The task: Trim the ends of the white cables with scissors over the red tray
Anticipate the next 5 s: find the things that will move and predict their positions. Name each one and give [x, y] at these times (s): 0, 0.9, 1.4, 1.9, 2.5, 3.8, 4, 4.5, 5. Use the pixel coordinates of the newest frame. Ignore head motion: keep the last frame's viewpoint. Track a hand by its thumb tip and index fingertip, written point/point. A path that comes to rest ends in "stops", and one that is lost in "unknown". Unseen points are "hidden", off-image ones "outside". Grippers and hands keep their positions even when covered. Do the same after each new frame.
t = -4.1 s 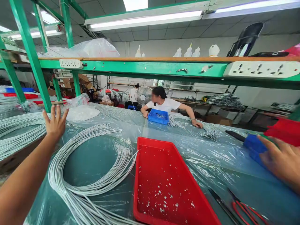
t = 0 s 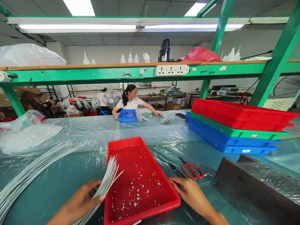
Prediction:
coiled bundle of white cables: [21, 178] [21, 182] outside outside [4, 201] outside stops
left hand: [101, 195]/[103, 182] [107, 190]/[107, 172] [110, 196]/[109, 176] [113, 198]/[119, 183] [110, 183]/[113, 173] [121, 183]/[124, 192] [123, 182]/[127, 192] [125, 183]/[130, 190] [122, 184]/[129, 187]
right hand: [172, 181]/[165, 183] [174, 177]/[170, 177] [180, 176]/[180, 176] [183, 172]/[183, 173] [181, 173]/[180, 171] [177, 172]/[178, 173] [184, 170]/[188, 170] [183, 171]/[187, 171] [184, 166]/[191, 174]

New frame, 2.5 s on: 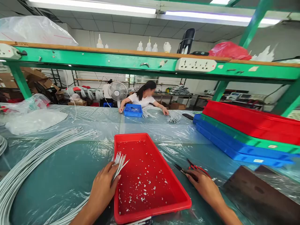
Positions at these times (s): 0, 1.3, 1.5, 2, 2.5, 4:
red-handled scissors: [197, 169] [197, 169] [194, 170] [193, 169] [195, 168] [148, 199]
coiled bundle of white cables: [14, 181] outside stops
single white cable: hidden [130, 180] [132, 180] [133, 182] [132, 183] [132, 189]
left hand: [117, 175]/[120, 166] [133, 178]/[135, 188] [135, 178]/[138, 187] [137, 179]/[140, 186] [134, 179]/[140, 183] [135, 188]/[141, 199]
right hand: [188, 174]/[186, 172] [184, 172]/[184, 173] [191, 171]/[194, 171] [189, 172]/[193, 172] [192, 167]/[198, 176] [140, 208]/[156, 203]

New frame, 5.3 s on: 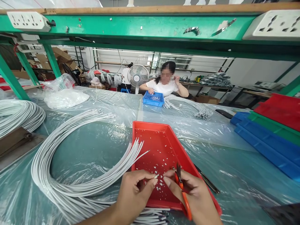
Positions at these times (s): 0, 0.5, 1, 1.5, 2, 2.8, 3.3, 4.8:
red-handled scissors: [182, 187] [173, 189] [172, 187] [172, 187] [172, 187] [173, 187] [173, 185] [175, 189]
left hand: [155, 179]/[157, 185] [154, 181]/[158, 185] [155, 182]/[160, 191] [155, 179]/[159, 190] [156, 179]/[159, 193] [157, 180]/[159, 191] [157, 179]/[160, 194] [155, 187]/[160, 188]
right hand: [163, 182]/[165, 183] [156, 185]/[155, 177] [157, 183]/[157, 183] [155, 184]/[154, 177] [155, 184]/[153, 177] [156, 186]/[156, 179] [157, 183]/[160, 183] [158, 183]/[162, 188]

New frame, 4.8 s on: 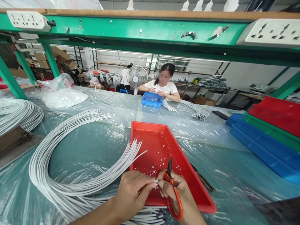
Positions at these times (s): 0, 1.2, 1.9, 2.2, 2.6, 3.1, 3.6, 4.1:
red-handled scissors: [172, 186] [170, 186] [170, 170] [172, 164] [175, 181] [175, 180] [177, 186] [176, 187]
single white cable: [155, 182] [153, 179] [149, 174] [149, 173] [143, 190] [146, 189] [152, 178] [153, 181]
left hand: [153, 185]/[158, 186] [149, 181]/[155, 182] [152, 174]/[153, 177] [152, 173]/[154, 177] [154, 175]/[159, 184] [156, 178]/[162, 189] [154, 178]/[153, 180] [156, 179]/[160, 192]
right hand: [156, 181]/[160, 186] [157, 183]/[155, 183] [167, 168]/[168, 171] [171, 165]/[173, 170] [156, 180]/[153, 176] [157, 178]/[159, 183] [157, 186]/[154, 177] [157, 186]/[157, 181]

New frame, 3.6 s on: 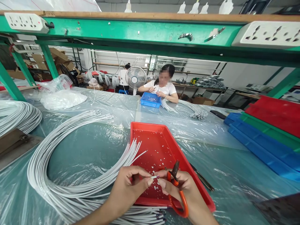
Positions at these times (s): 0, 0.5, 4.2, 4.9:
red-handled scissors: [176, 186] [175, 187] [173, 206] [167, 204]
single white cable: [152, 178] [153, 182] [131, 175] [127, 188]
left hand: [154, 178]/[153, 181] [156, 179]/[159, 192] [146, 176]/[151, 182] [146, 185]/[153, 184]
right hand: [157, 186]/[154, 177] [156, 187]/[157, 181] [156, 195]/[161, 204] [156, 190]/[156, 196]

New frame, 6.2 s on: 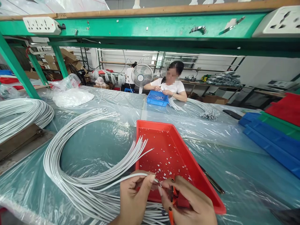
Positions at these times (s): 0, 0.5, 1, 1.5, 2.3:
red-handled scissors: [172, 199] [164, 194] [162, 201] [184, 188] [191, 201]
single white cable: [134, 176] [133, 182] [133, 172] [137, 170] [141, 177]
left hand: [153, 175]/[158, 180] [155, 179]/[161, 182] [157, 172]/[159, 185] [154, 169]/[159, 176] [162, 180]/[166, 183]
right hand: [169, 192]/[163, 189] [168, 189]/[161, 188] [165, 196]/[157, 194] [178, 179]/[173, 179] [173, 191]/[171, 197]

